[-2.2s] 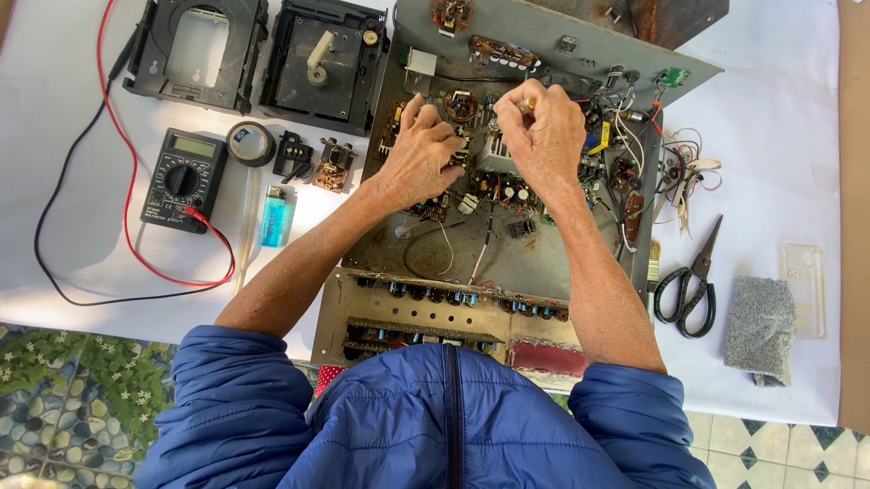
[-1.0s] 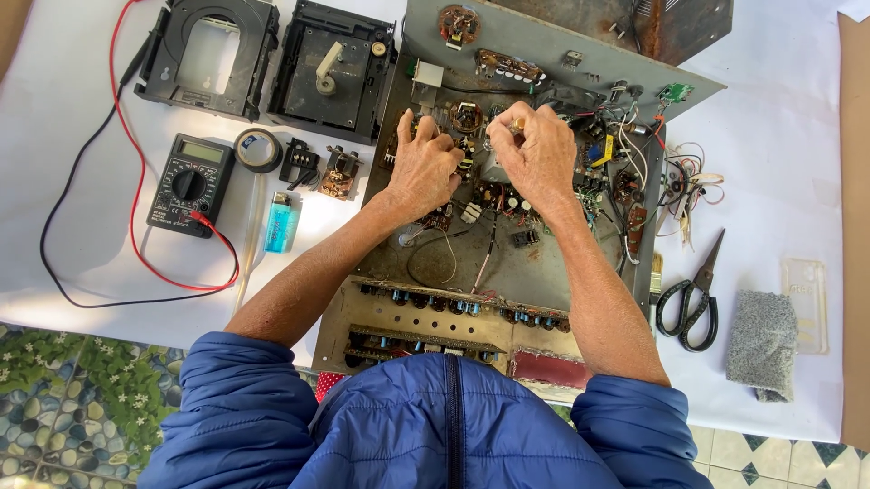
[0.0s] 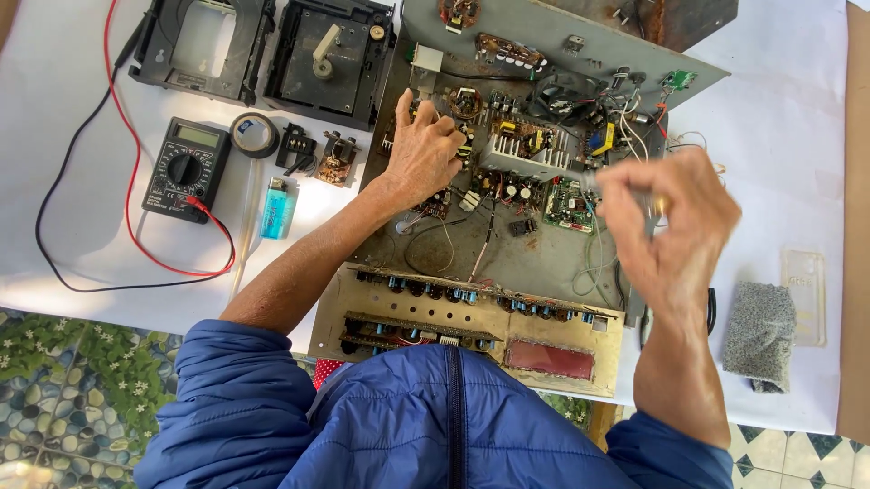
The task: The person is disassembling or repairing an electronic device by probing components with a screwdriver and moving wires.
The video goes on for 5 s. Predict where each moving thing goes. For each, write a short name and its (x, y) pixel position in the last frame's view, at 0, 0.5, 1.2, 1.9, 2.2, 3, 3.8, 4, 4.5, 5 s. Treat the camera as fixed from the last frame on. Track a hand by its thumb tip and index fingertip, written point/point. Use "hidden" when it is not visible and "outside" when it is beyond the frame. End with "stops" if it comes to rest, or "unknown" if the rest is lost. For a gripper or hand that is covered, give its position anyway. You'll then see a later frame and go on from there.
clear-handled screwdriver with brass cap: (633, 197) (629, 241) (531, 157) (513, 140) (516, 137) (512, 129) (505, 117) (512, 118) stops
right hand: (622, 173)/(603, 183) (656, 241)/(645, 235) (517, 152)/(512, 148) (495, 136)/(495, 138) (496, 130)/(497, 133) (495, 117)/(492, 126) (490, 112)/(490, 124) (495, 107)/(492, 121) stops

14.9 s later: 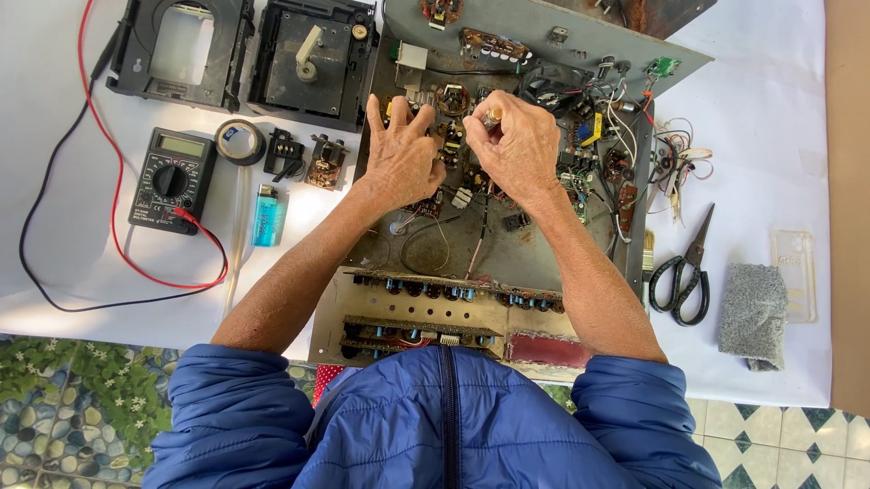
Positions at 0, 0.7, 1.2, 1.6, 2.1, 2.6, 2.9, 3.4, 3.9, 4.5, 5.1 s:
left hand: (435, 168)/(425, 157) (422, 153)/(428, 157) (430, 163)/(445, 151) stops

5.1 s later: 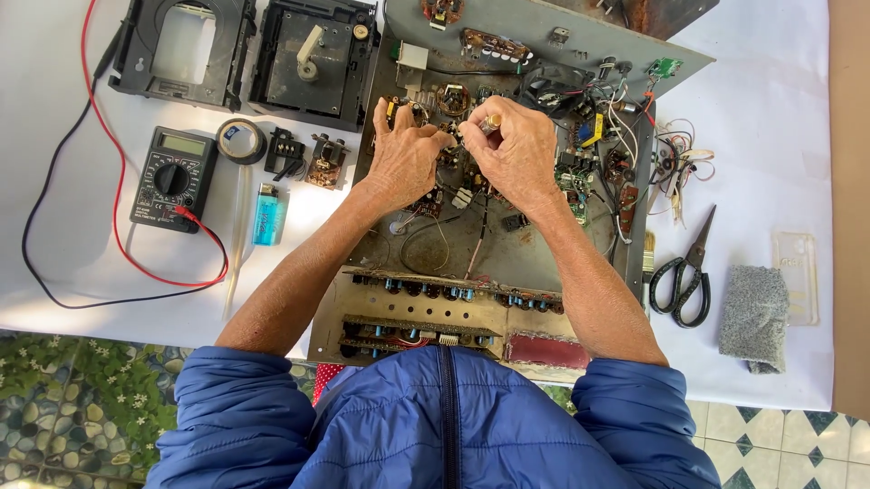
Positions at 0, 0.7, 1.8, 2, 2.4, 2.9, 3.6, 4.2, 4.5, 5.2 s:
clear-handled screwdriver with brass cap: (487, 126) (483, 151) (485, 141) (481, 141) (482, 143) (494, 142) (491, 148) (486, 152) (487, 153) (478, 153)
right hand: (463, 120)/(472, 135) (447, 139)/(471, 152) (470, 146)/(469, 142) (462, 142)/(467, 142) (462, 139)/(468, 145) (474, 132)/(478, 144) (471, 140)/(475, 153) (465, 142)/(472, 158) (466, 141)/(474, 156) (459, 140)/(459, 152)

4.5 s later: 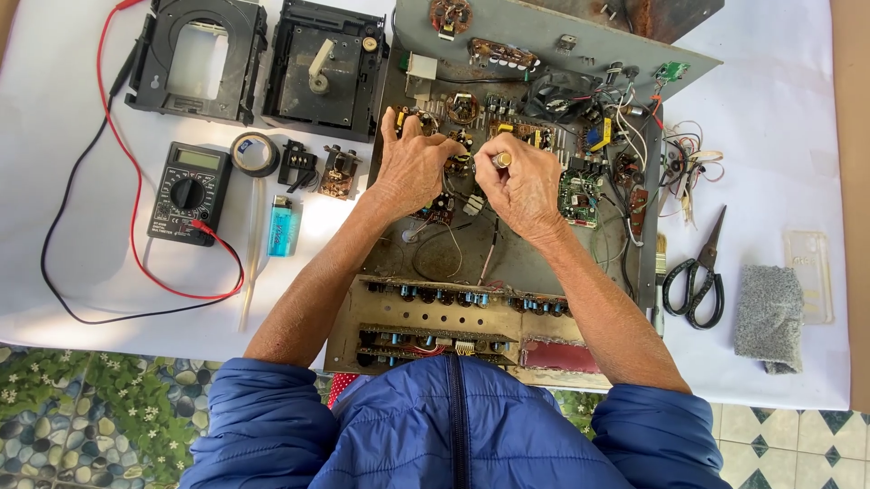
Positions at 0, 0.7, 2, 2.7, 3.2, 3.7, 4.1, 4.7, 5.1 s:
clear-handled screwdriver with brass cap: (500, 160) (491, 161) (484, 178) (505, 147) (499, 153) (498, 151) (499, 151) (506, 150) (512, 147)
right hand: (478, 149)/(487, 163) (472, 148)/(472, 160) (453, 179)/(465, 167) (483, 142)/(480, 148) (482, 150)/(480, 149) (482, 147)/(488, 152) (484, 146)/(490, 152) (489, 143)/(495, 150) (496, 137)/(500, 147)

